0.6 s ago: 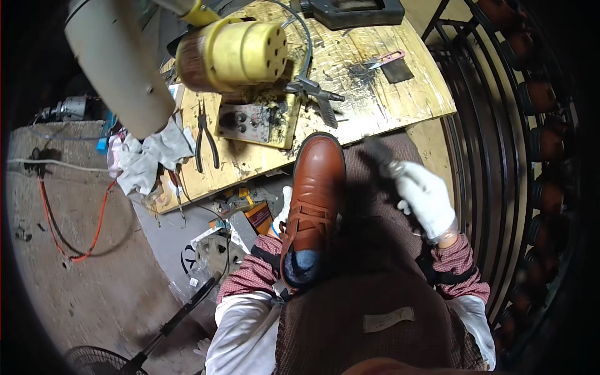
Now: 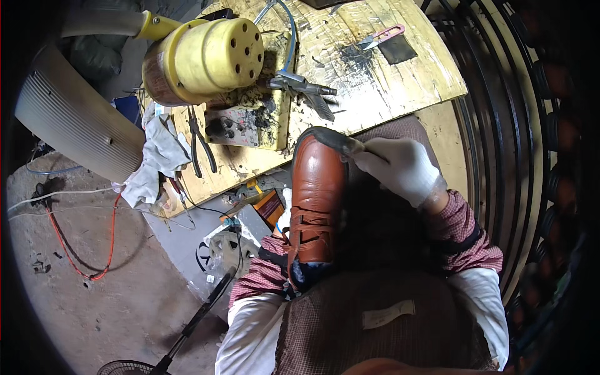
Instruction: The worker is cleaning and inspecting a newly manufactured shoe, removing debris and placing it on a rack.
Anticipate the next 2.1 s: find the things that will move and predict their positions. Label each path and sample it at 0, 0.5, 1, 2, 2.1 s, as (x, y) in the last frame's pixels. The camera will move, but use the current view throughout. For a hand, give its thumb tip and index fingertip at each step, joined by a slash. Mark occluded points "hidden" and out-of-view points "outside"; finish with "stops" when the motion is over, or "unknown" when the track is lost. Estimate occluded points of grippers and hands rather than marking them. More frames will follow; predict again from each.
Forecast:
small dark brush: (344, 144) (354, 154) (340, 141) (329, 140) (354, 148)
left hand: (339, 172)/(334, 139) (342, 152)/(336, 127) (332, 146)/(337, 135) (335, 149)/(333, 138) (292, 178)/(309, 164)
right hand: (361, 155)/(371, 163) (364, 155)/(373, 174) (355, 151)/(364, 172) (347, 158)/(360, 161) (370, 156)/(369, 155)

